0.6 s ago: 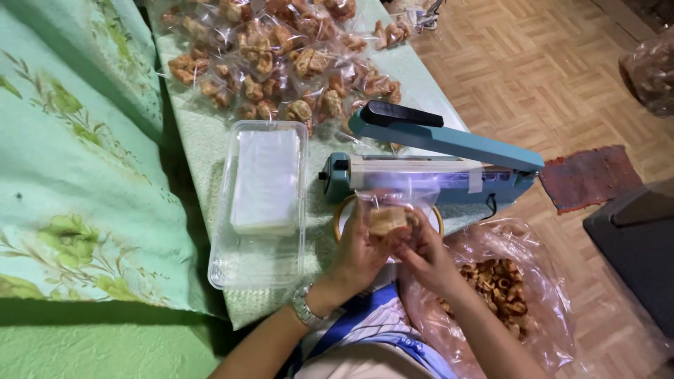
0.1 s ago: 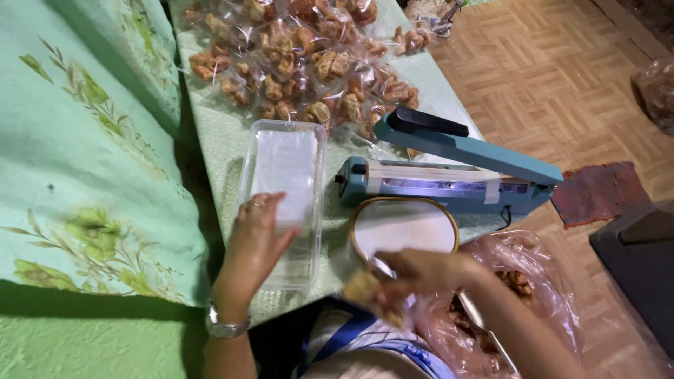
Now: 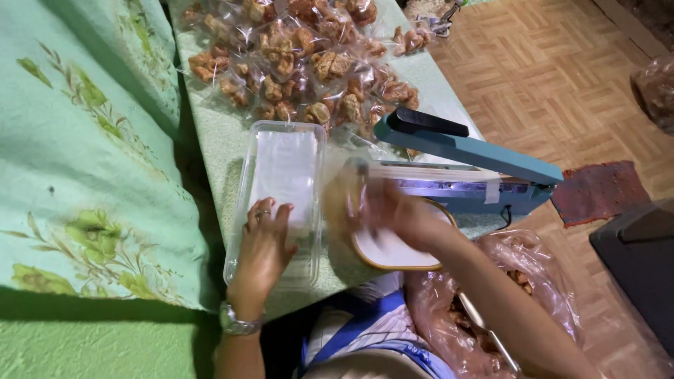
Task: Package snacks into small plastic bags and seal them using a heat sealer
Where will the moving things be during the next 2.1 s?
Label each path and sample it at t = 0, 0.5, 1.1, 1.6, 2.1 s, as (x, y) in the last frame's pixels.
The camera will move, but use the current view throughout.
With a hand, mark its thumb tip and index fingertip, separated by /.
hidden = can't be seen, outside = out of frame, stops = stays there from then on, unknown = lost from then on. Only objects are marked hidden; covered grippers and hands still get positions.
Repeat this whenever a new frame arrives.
small empty clear plastic bag: (284, 176) (285, 178) (315, 182) (480, 316) (455, 284)
metal scoop: (473, 313) hidden hidden (484, 306) (487, 302)
left hand: (295, 247)/(290, 208) (280, 223)/(281, 219) (325, 218)/(319, 215) (482, 328)/(479, 324) (448, 303)/(450, 301)
right hand: (382, 217)/(371, 199) (363, 257)/(351, 224) (488, 294)/(478, 275) (506, 352)/(506, 352) (497, 323)/(496, 316)

